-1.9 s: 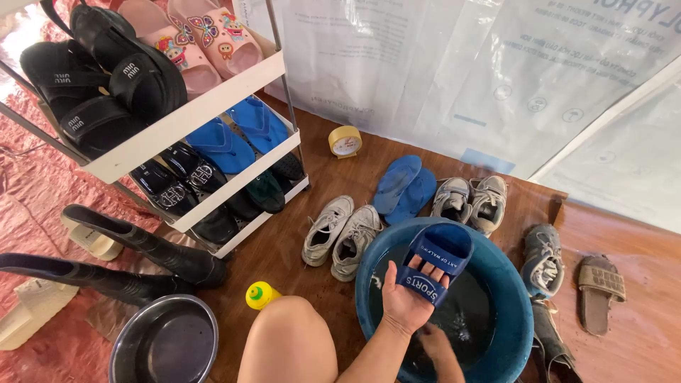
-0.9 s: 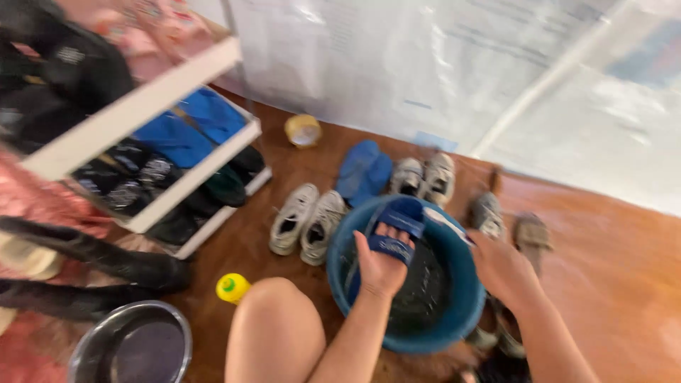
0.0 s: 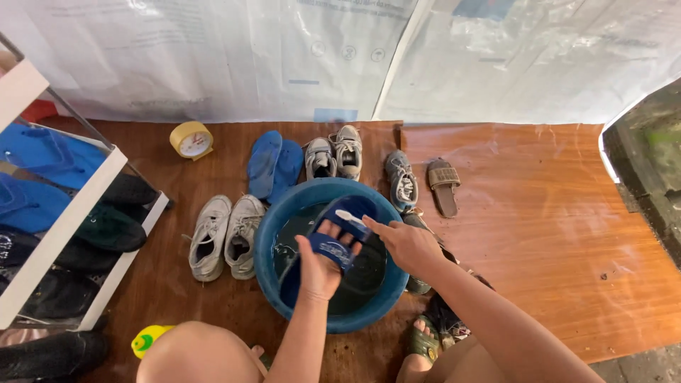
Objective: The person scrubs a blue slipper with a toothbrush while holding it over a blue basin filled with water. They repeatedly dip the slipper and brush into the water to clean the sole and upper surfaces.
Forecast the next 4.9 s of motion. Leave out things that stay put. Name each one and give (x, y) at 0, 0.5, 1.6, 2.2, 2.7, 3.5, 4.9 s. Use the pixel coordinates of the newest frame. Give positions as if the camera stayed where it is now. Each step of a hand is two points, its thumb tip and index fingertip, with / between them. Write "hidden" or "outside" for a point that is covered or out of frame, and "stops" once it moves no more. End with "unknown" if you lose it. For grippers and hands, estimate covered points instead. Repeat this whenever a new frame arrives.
navy blue SPORTS slipper: (330, 247) (345, 253) (325, 250) (326, 254) (322, 253) stops
white and purple toothbrush: (363, 223) (376, 220) (365, 226) (383, 210) (336, 266) (358, 232) (355, 232)
left hand: (292, 235)/(332, 216) (319, 237)/(353, 225) (359, 247)/(351, 224) stops
right hand: (386, 236)/(365, 214) (395, 231)/(377, 211) (386, 241)/(366, 220) (400, 228)/(383, 206) (363, 275)/(338, 259) (382, 246)/(362, 226) (373, 249)/(354, 223)

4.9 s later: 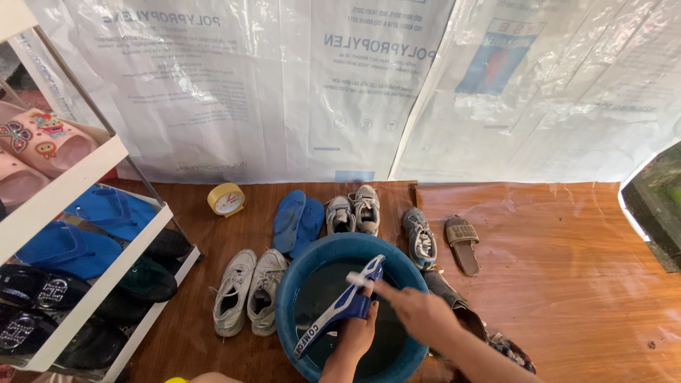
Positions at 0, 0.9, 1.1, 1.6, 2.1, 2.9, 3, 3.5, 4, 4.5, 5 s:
navy blue SPORTS slipper: (342, 304) (343, 308) (342, 309) (346, 307) (342, 309) (346, 307) (347, 306) (350, 304) (348, 306) (361, 312) (351, 306)
white and purple toothbrush: (375, 286) (403, 262) (397, 268) (401, 267) (384, 285) (390, 281) (400, 271) (399, 298) (392, 287) (415, 270) (407, 288)
left hand: (379, 306)/(370, 282) (380, 307)/(372, 280) (379, 307)/(372, 282) (381, 308)/(373, 286) (380, 308)/(375, 283) (382, 308)/(374, 281) (379, 306)/(372, 281) (329, 290)/(336, 273) (325, 294)/(334, 282) (350, 293)/(362, 281) (336, 289)/(345, 275)
right hand: (392, 304)/(373, 278) (420, 281)/(407, 257) (415, 291)/(400, 264) (417, 287)/(404, 260) (403, 304)/(387, 279) (404, 299)/(392, 280) (416, 292)/(404, 268) (410, 311)/(401, 297) (407, 309)/(395, 284) (434, 282)/(411, 264) (423, 298)/(415, 286)

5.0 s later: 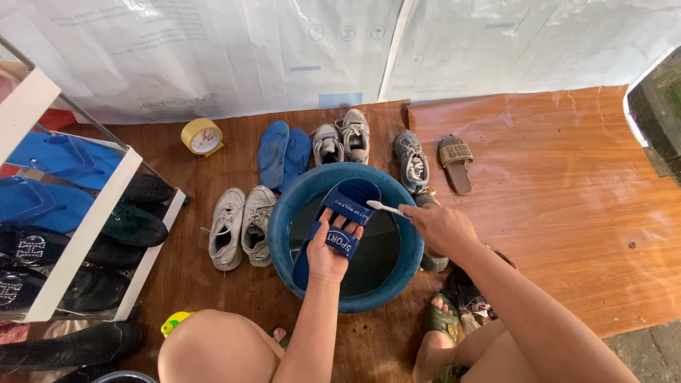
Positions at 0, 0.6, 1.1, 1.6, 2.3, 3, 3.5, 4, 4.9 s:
navy blue SPORTS slipper: (339, 234) (351, 241) (353, 242) (357, 246) (344, 239) (349, 239) (349, 240) (349, 239) (353, 243)
white and purple toothbrush: (396, 212) (403, 216) (407, 217) (408, 211) (409, 207) (400, 206) (400, 205) (400, 216) (395, 214)
left hand: (322, 218)/(331, 205) (338, 224)/(351, 211) (345, 225)/(357, 214) (358, 227)/(371, 224) (338, 223)/(349, 214) (338, 224)/(350, 214) (339, 224)/(351, 214) (339, 223)/(350, 213) (351, 221)/(368, 223)
right hand: (412, 220)/(403, 209) (422, 220)/(407, 212) (420, 221)/(417, 215) (420, 209)/(426, 211) (431, 212)/(430, 209) (417, 214)/(413, 204) (416, 214)/(414, 207) (413, 225)/(412, 219) (413, 219)/(406, 213)

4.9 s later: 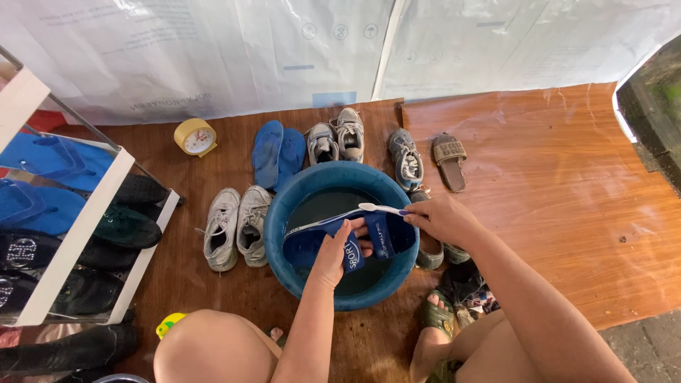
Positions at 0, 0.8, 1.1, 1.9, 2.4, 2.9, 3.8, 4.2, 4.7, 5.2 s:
navy blue SPORTS slipper: (349, 240) (358, 238) (354, 240) (354, 233) (354, 234) (356, 234) (355, 235) (349, 229) (338, 233) (336, 233)
left hand: (347, 218)/(364, 220) (324, 217)/(357, 218) (331, 212)/(366, 216) (304, 222)/(338, 210) (303, 220)/(342, 208) (304, 222)/(344, 209) (303, 222)/(343, 211) (300, 222)/(337, 208) (300, 219)/(339, 206) (306, 219)/(342, 205)
right hand: (408, 215)/(401, 210) (412, 221)/(410, 215) (413, 213)/(412, 211) (408, 223)/(405, 211) (411, 215)/(407, 212) (406, 217)/(404, 212) (405, 220)/(402, 216) (403, 222)/(401, 211) (403, 223)/(401, 212) (397, 227)/(394, 217)

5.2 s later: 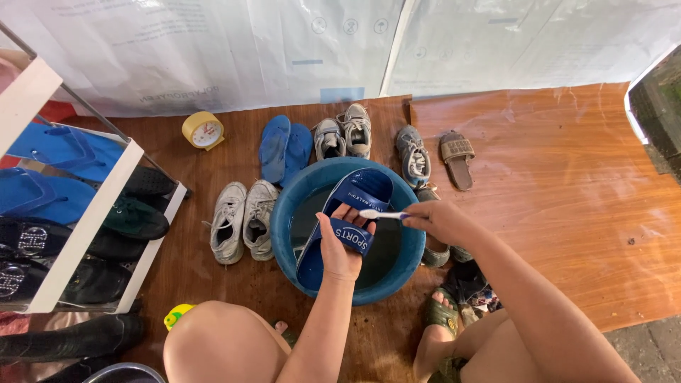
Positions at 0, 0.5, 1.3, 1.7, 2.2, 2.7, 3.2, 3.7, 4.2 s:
white and purple toothbrush: (392, 215) (401, 200) (395, 210) (399, 202) (402, 198) (404, 205) (391, 220) (373, 238) (376, 229)
left hand: (314, 214)/(350, 200) (326, 215)/(355, 199) (393, 235)/(373, 206) (391, 234)/(376, 207) (392, 235)/(385, 212) (388, 241)/(384, 218) (387, 235)/(373, 243) (371, 232)/(361, 213) (387, 228)/(371, 225)
right hand: (405, 224)/(402, 214) (409, 210)/(410, 200) (404, 218)/(403, 208) (410, 215)/(408, 204) (415, 212)/(415, 204) (414, 215)/(416, 207) (403, 230)/(404, 222) (385, 242)/(382, 236) (390, 236)/(389, 229)

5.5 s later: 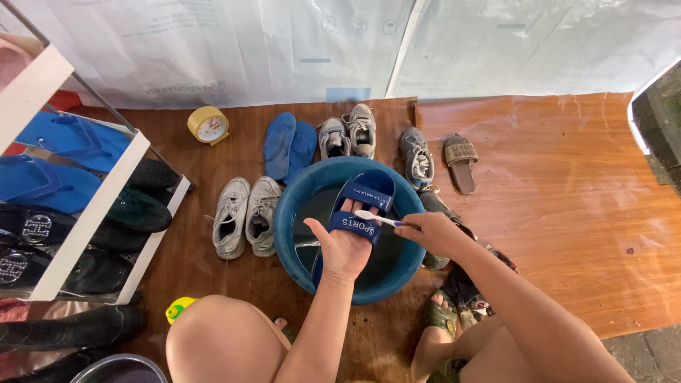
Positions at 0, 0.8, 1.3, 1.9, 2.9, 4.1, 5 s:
white and purple toothbrush: (385, 220) (382, 229) (387, 224) (380, 240) (390, 245) (399, 227) (416, 199)
left hand: (305, 222)/(354, 193) (326, 210)/(337, 195) (322, 214)/(337, 201) (321, 218)/(339, 203) (316, 214)/(331, 201) (328, 214)/(344, 202) (357, 213)/(365, 214)
right hand: (396, 226)/(398, 230) (395, 239)/(396, 244) (397, 233)/(397, 235) (391, 247)/(390, 244) (395, 248)/(395, 241) (403, 230)/(401, 221) (425, 214)/(430, 215)

